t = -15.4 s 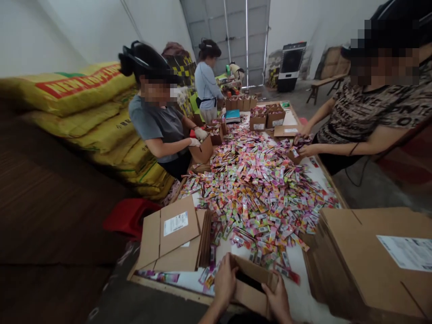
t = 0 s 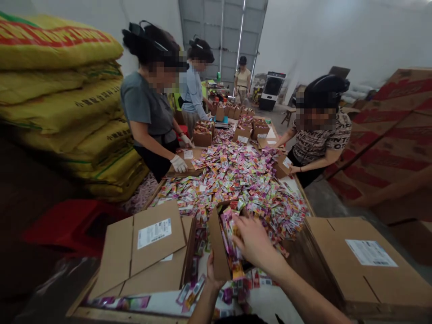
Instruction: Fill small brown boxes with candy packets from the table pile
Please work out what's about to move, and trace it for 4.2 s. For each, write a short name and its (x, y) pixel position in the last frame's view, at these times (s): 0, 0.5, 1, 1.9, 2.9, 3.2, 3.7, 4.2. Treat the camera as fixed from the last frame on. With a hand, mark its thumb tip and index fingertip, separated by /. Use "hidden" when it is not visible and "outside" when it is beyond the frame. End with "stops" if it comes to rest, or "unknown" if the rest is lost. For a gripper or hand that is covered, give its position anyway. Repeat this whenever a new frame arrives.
small brown cardboard box: (224, 241) (235, 247) (249, 283) (250, 282) (253, 281) (253, 279) (254, 279) (249, 280)
handful of colorful candy packets: (234, 241) (242, 240) (255, 275) (261, 273) (267, 277) stops
right hand: (232, 234)/(229, 216) (259, 242)/(260, 227) (270, 268)/(276, 257) (275, 275)/(275, 267) (270, 275)/(267, 276) (278, 283)/(275, 280) (276, 266)/(272, 254) (261, 280)/(257, 272)

